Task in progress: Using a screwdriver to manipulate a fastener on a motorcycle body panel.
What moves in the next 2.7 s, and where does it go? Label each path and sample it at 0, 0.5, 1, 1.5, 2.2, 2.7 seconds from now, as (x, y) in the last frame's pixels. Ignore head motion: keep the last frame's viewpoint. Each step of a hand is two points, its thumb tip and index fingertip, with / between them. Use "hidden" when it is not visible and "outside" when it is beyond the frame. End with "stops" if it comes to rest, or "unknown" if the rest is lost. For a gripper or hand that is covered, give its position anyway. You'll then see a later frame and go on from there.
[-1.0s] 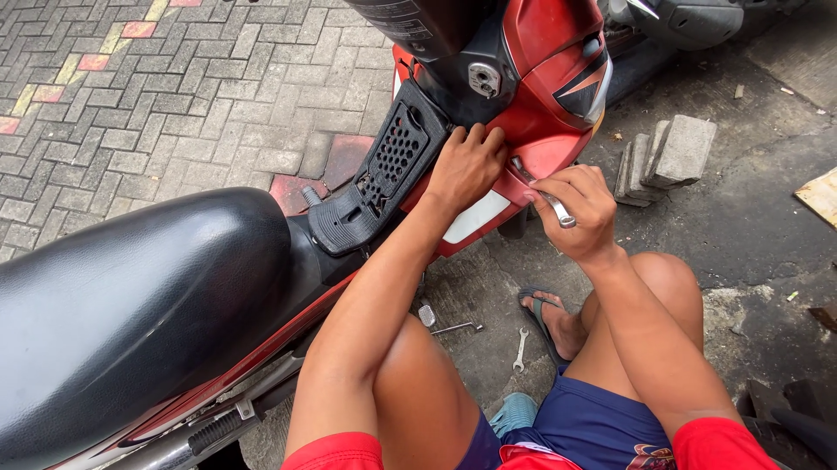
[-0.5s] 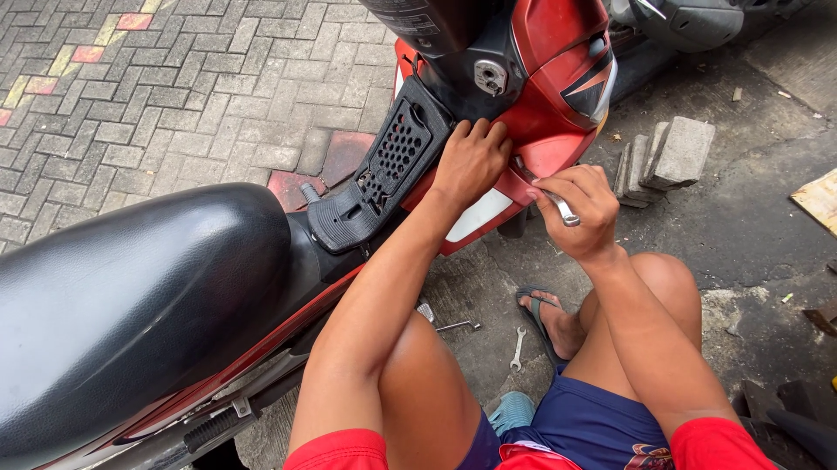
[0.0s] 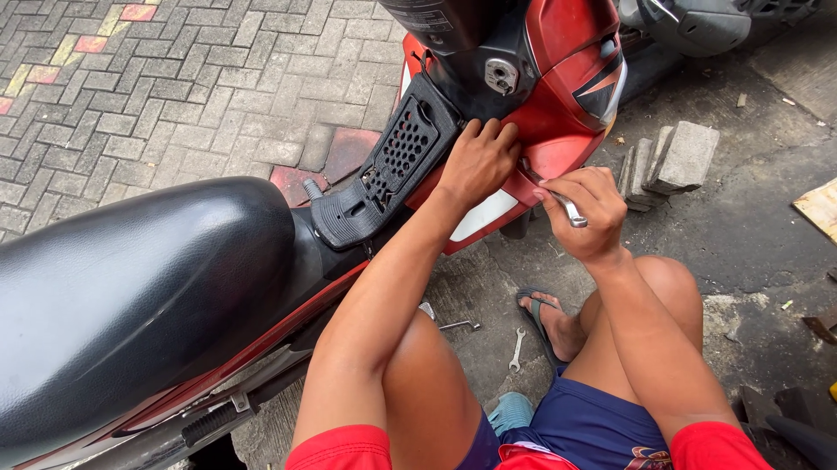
silver ring wrench: (553, 195) (552, 192) (554, 193) (540, 176) (499, 163) (490, 195)
left hand: (512, 147)/(508, 154) (509, 147)/(503, 157) (507, 140)/(505, 146) (475, 152)/(477, 135) (441, 162)/(444, 141) (467, 151)/(464, 141)
right hand: (537, 187)/(541, 187) (536, 186)/(541, 186) (538, 185)/(542, 185) (526, 171)/(530, 171) (494, 159)/(492, 159) (496, 197)/(482, 199)

